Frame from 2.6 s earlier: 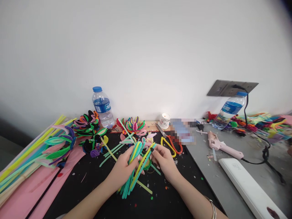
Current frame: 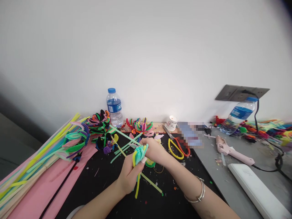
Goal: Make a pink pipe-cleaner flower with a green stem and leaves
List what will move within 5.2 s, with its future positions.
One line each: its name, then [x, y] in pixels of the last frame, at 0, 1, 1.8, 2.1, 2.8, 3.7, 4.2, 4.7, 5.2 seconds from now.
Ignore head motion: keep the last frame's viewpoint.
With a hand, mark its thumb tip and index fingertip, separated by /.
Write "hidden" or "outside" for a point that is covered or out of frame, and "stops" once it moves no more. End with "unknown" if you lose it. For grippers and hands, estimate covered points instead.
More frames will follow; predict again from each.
bundle of teal and yellow pipe cleaners: hidden [155, 180] [130, 141] [126, 143] [129, 142] [125, 149] stops
mint green pipe cleaner: [130, 139] [144, 133] [163, 116] [165, 115] [165, 117] [141, 142] [147, 140] [146, 143] [132, 149]
pale yellow pipe cleaner: [135, 167] [147, 137] [164, 118] [166, 117] [165, 118] [141, 143] [148, 141] [146, 144] [133, 150]
right hand: [140, 150]/[141, 151] [151, 143]/[150, 143] [172, 127]/[173, 129] [175, 127]/[174, 129] [173, 128]/[173, 130] [151, 146]/[149, 153] [159, 142]/[155, 149] [158, 145]/[154, 152] [152, 150]/[153, 157]

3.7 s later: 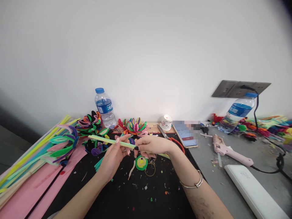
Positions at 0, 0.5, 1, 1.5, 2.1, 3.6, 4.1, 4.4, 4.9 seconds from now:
mint green pipe cleaner: [128, 145] [136, 142] [133, 145] [118, 152] [114, 151] [132, 166] [137, 146] [139, 143] [137, 141]
pale yellow pipe cleaner: [127, 146] [135, 143] [133, 147] [118, 154] [114, 153] [134, 166] [139, 148] [140, 144] [137, 142]
left hand: [119, 138]/[129, 135] [114, 135]/[122, 133] [123, 139]/[129, 138] [131, 144]/[135, 144] [128, 143]/[133, 142] [140, 172]/[140, 179] [132, 147]/[136, 149] [132, 149]/[134, 160] [129, 146]/[126, 162]
right hand: [140, 149]/[137, 156] [149, 144]/[145, 151] [147, 147]/[143, 155] [140, 152]/[141, 160] [160, 140]/[152, 140] [132, 147]/[136, 146] [142, 132]/[146, 131] [144, 130]/[147, 130] [144, 127]/[147, 129]

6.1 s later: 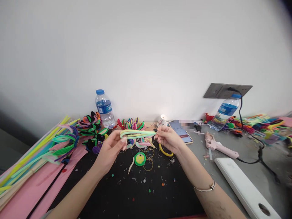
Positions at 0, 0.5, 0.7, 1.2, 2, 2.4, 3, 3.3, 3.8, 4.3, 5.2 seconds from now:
mint green pipe cleaner: [137, 133] [136, 147] [132, 139] [128, 171] [127, 162] [128, 163] [126, 163] [124, 162] [120, 133] [121, 136] [113, 133]
pale yellow pipe cleaner: [137, 136] [136, 148] [131, 142] [126, 172] [125, 163] [125, 164] [124, 165] [122, 164] [121, 135] [120, 136] [114, 135]
red and yellow handled scissors: [166, 148] [166, 148] [166, 148] [165, 141] [164, 152] [162, 159] [159, 159] [167, 147] [168, 139] [167, 141] [165, 140]
left hand: [126, 137]/[127, 134] [126, 129]/[134, 134] [128, 124]/[138, 129] [138, 140]/[138, 148] [134, 137]/[138, 138] [135, 139]/[137, 143] [137, 142]/[130, 154] [133, 137]/[137, 141] [121, 135]/[125, 129] [122, 137]/[122, 135] [104, 126]/[106, 127]
right hand: [154, 132]/[158, 133] [143, 152]/[146, 152] [146, 150]/[147, 154] [167, 146]/[169, 142] [167, 151]/[161, 164] [165, 157]/[160, 171] [160, 157]/[161, 171] [163, 143]/[165, 155] [169, 142]/[169, 140] [169, 138]/[167, 139] [166, 140]/[163, 143]

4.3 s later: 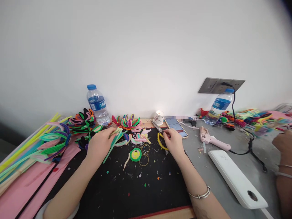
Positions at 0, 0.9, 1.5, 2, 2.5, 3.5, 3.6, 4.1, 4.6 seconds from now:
mint green pipe cleaner: [116, 133] [105, 129] [136, 143] [140, 135] [142, 141] [147, 134] [151, 132] [139, 143] [137, 144]
pale yellow pipe cleaner: [115, 132] [107, 131] [137, 145] [140, 147] [136, 144] [141, 148] [142, 147] [136, 147] [136, 147]
left hand: [117, 133]/[117, 131] [95, 121]/[97, 123] [133, 139]/[133, 140] [130, 137]/[133, 137] [131, 138]/[135, 140] [129, 138]/[127, 145] [129, 138]/[127, 144] [129, 139]/[129, 140] [127, 137]/[127, 145]
right hand: [165, 133]/[163, 134] [161, 135]/[158, 138] [147, 147]/[145, 150] [150, 143]/[149, 145] [146, 148]/[147, 154] [150, 141]/[150, 148] [153, 138]/[151, 144] [147, 146]/[146, 154] [147, 147]/[147, 156]

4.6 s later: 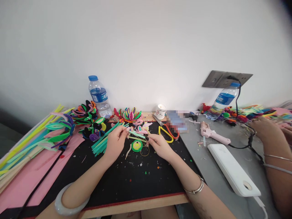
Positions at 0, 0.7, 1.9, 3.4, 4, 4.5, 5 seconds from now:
mint green pipe cleaner: [138, 135] [146, 141] [135, 134] [143, 139] [141, 136] [138, 135] [129, 140]
pale yellow pipe cleaner: [137, 138] [146, 141] [139, 139] hidden hidden hidden [142, 139]
left hand: [129, 129]/[129, 136] [131, 130]/[129, 137] [135, 133]/[138, 128] [140, 142]/[147, 141] [140, 141]/[143, 132] [137, 136]/[138, 132] [129, 128]/[131, 136]
right hand: [148, 139]/[148, 147] [170, 122]/[179, 115] [141, 140]/[142, 145] [144, 136]/[146, 135] [149, 130]/[152, 134] [146, 132]/[149, 137] [149, 137]/[149, 135]

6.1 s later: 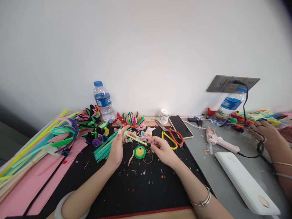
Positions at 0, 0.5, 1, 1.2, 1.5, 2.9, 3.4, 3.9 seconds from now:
pale yellow pipe cleaner: [137, 141] [134, 141] [142, 145] [145, 152] [146, 154] [146, 143] [146, 143] [144, 144]
right hand: [150, 145]/[149, 145] [146, 147]/[145, 146] [151, 143]/[151, 143] [150, 145]/[151, 147] [147, 153]/[145, 147] [153, 139]/[155, 140] [152, 138]/[155, 142] [150, 141]/[152, 143]

